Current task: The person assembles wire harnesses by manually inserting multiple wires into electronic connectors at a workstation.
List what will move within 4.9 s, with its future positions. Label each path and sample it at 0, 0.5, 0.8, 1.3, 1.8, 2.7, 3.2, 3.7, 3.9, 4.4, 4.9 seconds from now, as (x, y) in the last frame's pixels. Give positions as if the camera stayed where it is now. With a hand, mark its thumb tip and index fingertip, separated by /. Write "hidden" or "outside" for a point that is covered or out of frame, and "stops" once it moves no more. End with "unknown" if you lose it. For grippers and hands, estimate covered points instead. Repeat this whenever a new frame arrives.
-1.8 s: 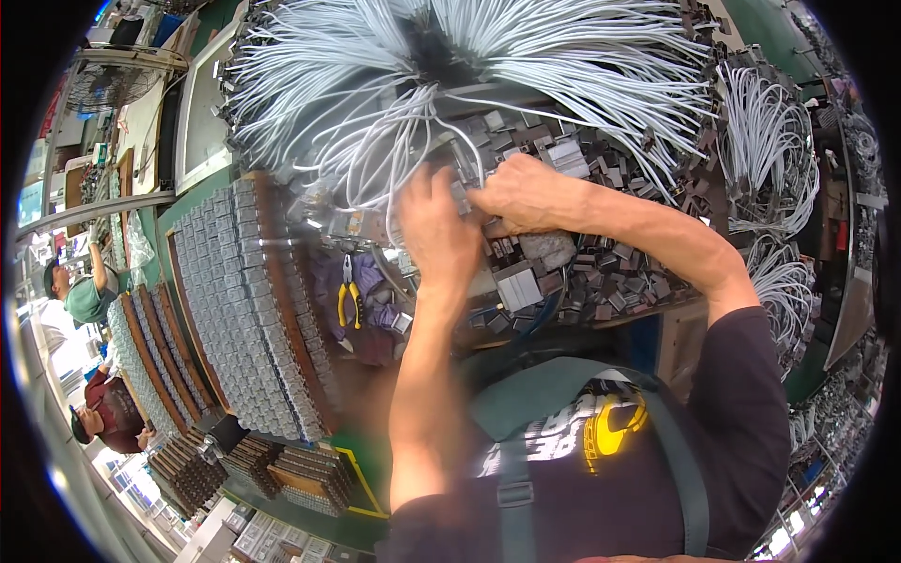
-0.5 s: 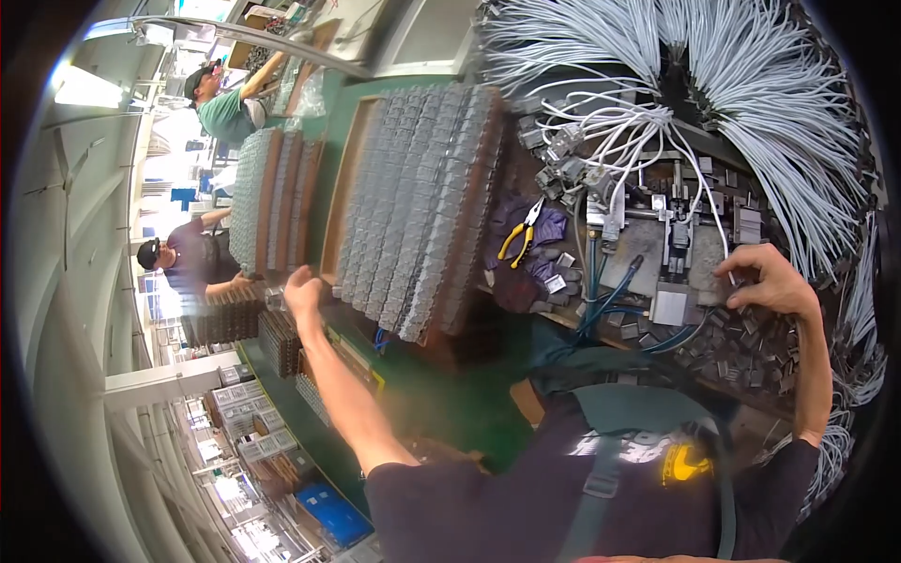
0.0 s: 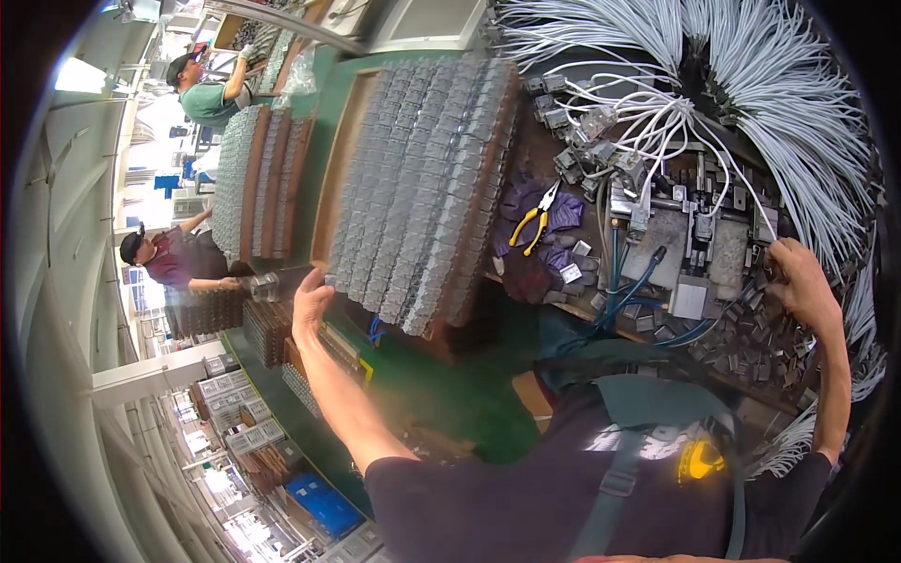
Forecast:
single white cable: (739, 176) (730, 181) (729, 184) (734, 179) (770, 194) (740, 183) (730, 180) (720, 178) (721, 176) stops
small gray connector block: hidden (324, 281) (320, 277) (306, 229) (728, 248) (688, 264) (684, 270) (669, 266) (671, 263) (691, 262) (695, 229)
left hand: (330, 290)/(319, 270) (333, 284)/(324, 267) (324, 283)/(311, 266) (321, 243)/(297, 208) (718, 266)/(730, 226) (682, 287)/(695, 240) (682, 294)/(694, 246) (667, 295)/(671, 236) (669, 286)/(669, 241) (691, 272)/(682, 247) (701, 232)/(685, 213)
right hand: (777, 288)/(780, 264) (762, 305)/(749, 272) (752, 305)/(746, 272) (733, 297)/(727, 272) (765, 307)/(756, 278) (720, 293)/(719, 255) (711, 280)/(710, 245) (706, 263)/(704, 250) (709, 258)/(708, 248) (712, 252)/(714, 240) (692, 264)/(714, 232)

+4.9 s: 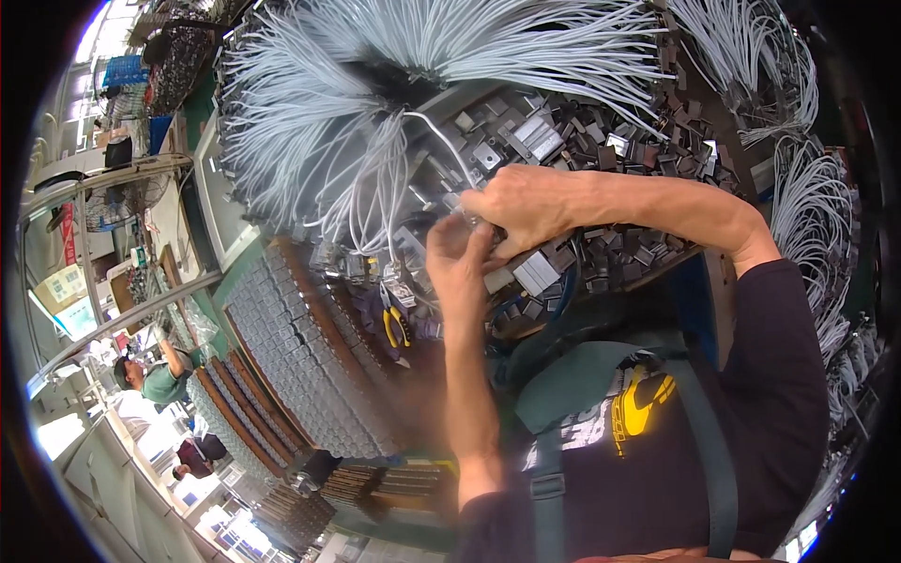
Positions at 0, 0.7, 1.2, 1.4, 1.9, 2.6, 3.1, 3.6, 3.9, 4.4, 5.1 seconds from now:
bundle of white cables with connectors: (374, 177) (374, 177) (374, 177) (374, 177) (374, 177) (371, 176) (375, 200) (394, 192) (388, 203) (387, 204) (375, 222)
single white cable: (453, 152) (441, 153) (443, 137) (443, 140) (452, 144) hidden hidden hidden hidden hidden hidden
left hand: (480, 224)/(463, 217) (466, 221)/(436, 185) (471, 215)/(432, 178) (475, 216)/(433, 179) (477, 224)/(437, 181) (410, 207)/(388, 183) (327, 205)/(304, 198) (400, 205)/(371, 209) (366, 175)/(347, 194) (410, 214)/(376, 199) (370, 317)/(342, 286)
right hand: (494, 259)/(490, 211) (506, 229)/(490, 204) (502, 225)/(475, 192) (502, 221)/(455, 167) (539, 231)/(496, 168) (450, 162)/(381, 126) (407, 176)/(382, 168) (420, 184)/(403, 177) (423, 199)/(396, 180) (387, 200)/(349, 180) (372, 272)/(348, 261)

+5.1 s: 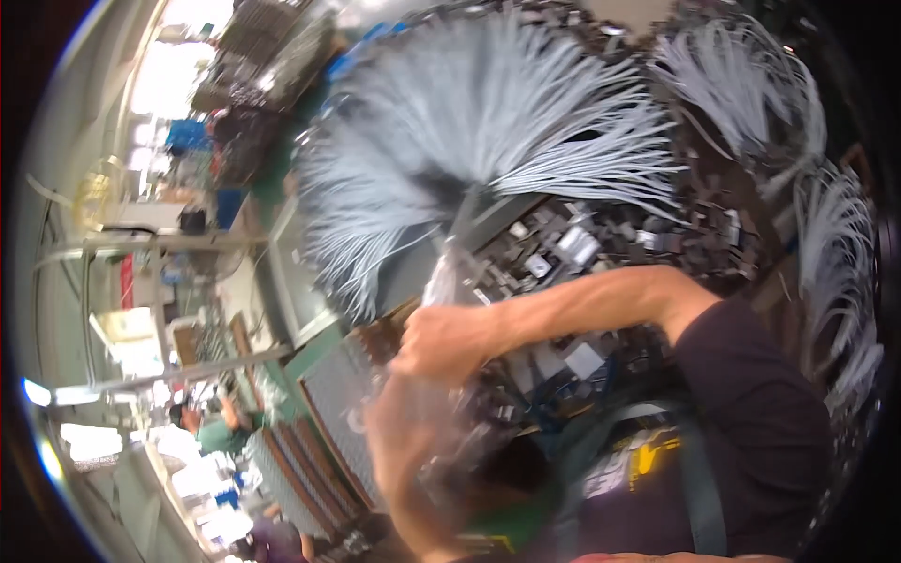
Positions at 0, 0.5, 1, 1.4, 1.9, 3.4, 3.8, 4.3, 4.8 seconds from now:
bundle of white cables with connectors: (439, 331) (549, 335) hidden (869, 330) (877, 339) hidden hidden hidden hidden
bundle of white cables: hidden hidden hidden hidden hidden hidden hidden (362, 229) (345, 243)
left hand: (438, 407)/(414, 382) (522, 467)/(493, 425) (795, 405)/(839, 367) (767, 389)/(798, 366) (719, 408)/(741, 386) (601, 389)/(592, 367) (582, 375)/(572, 353) (569, 371)/(558, 350) (551, 366)/(540, 346)
right hand: (438, 370)/(418, 362) (489, 430)/(486, 415) unknown

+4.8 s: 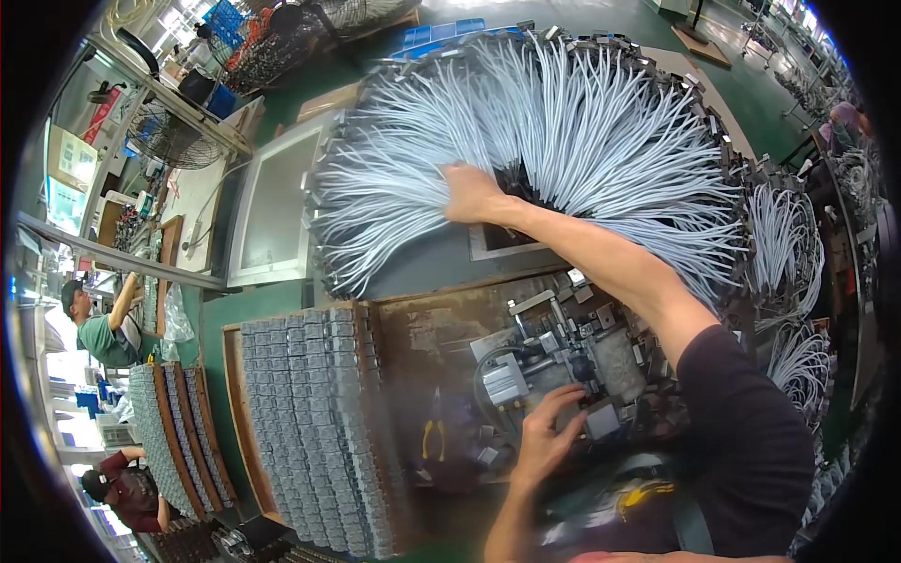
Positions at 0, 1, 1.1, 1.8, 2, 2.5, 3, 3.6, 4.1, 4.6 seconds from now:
bundle of white cables: (401, 190) (540, 331) (572, 338) (675, 297) (690, 274) stops
bundle of white cables: hidden hidden hidden hidden (471, 125) (460, 112) (449, 105) (445, 244) (435, 181) (518, 117)
left hand: (582, 415)/(580, 393) (471, 369)/(499, 337) (471, 366)/(512, 335) (697, 348)/(682, 321) (673, 366)/(654, 337) (561, 398)/(567, 376) (559, 407)/(562, 386) (527, 386)/(509, 361) (518, 360)/(497, 334) (526, 367)/(509, 342)
right hand: (455, 199)/(449, 172) (564, 275)/(560, 257) (570, 278)/(564, 260) (585, 246)/(574, 239) (482, 197)/(495, 177) (462, 155)/(470, 154) (490, 165)/(501, 148) (499, 257)/(496, 235) (488, 212)/(487, 201) (541, 182)/(543, 165)

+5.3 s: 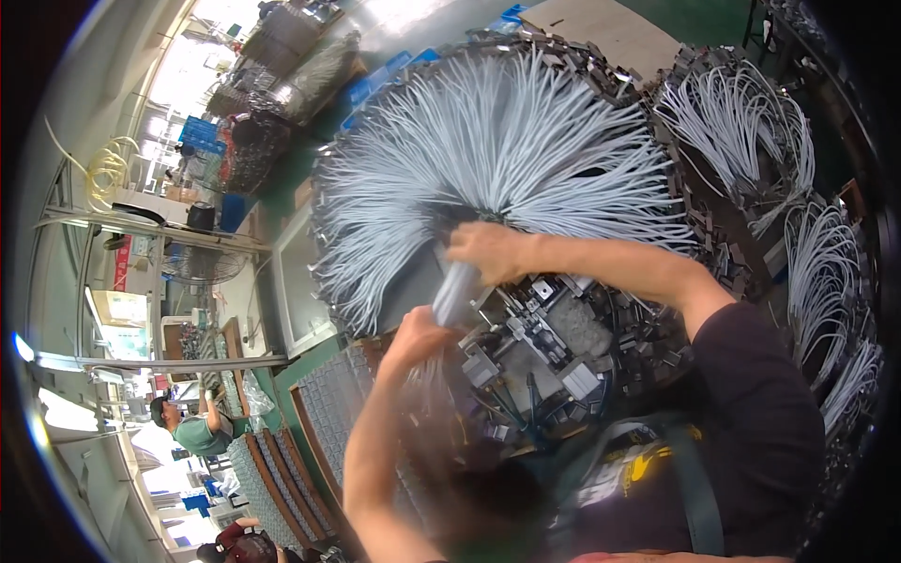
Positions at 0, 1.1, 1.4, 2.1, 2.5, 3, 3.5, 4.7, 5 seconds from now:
bundle of white cables: (453, 296) (557, 267) (533, 285) (529, 260) stops
single white cable: hidden hidden hidden hidden (530, 294) (516, 296) (528, 311) (511, 298) (494, 296)
small gray connector block: hidden hidden hidden hidden hidden hidden hidden (337, 536) (460, 433)
left hand: (466, 331)/(452, 330) (571, 239)/(588, 240) (519, 252)/(554, 251) (573, 325)/(567, 306) (561, 341)/(565, 323) (553, 302)/(571, 299) (377, 479)/(364, 469) (343, 532)/(331, 528) (469, 441)/(441, 423)
right hand: (475, 274)/(463, 259) (614, 242)/(588, 203) (591, 284)/(574, 236) (605, 298)/(582, 271) (595, 346)/(594, 327) (594, 329)/(589, 323) (613, 355)/(597, 349) (603, 352)/(591, 335) (550, 362)/(532, 344)

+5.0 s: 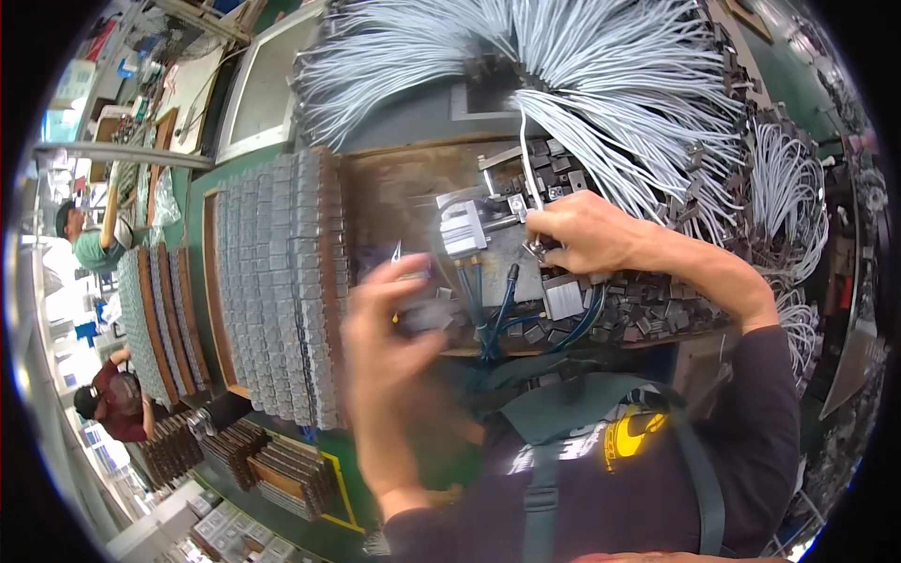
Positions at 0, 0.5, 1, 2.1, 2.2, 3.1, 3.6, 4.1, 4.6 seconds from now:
single white cable: (527, 162) (529, 165) (525, 166) (546, 163) (543, 164) (538, 155) (526, 148) stops
small gray connector block: (420, 312) (521, 276) (509, 279) (533, 260) (535, 249) (552, 228) (540, 224) stops
left hand: (424, 326)/(403, 289) (532, 300)/(526, 251) (520, 306)/(512, 258) (536, 263)/(521, 248) (533, 253)/(520, 240) (382, 288)/(364, 275) (233, 387)/(231, 371) (241, 387)/(233, 369) (212, 379)/(201, 372)
right hand: (552, 267)/(542, 237) (552, 271)/(519, 237) (539, 276)/(514, 243) (543, 247)/(547, 240) (542, 267)/(552, 243) (563, 243)/(562, 213) (569, 173)/(564, 154) (638, 252)/(633, 235) (609, 264)/(619, 245)

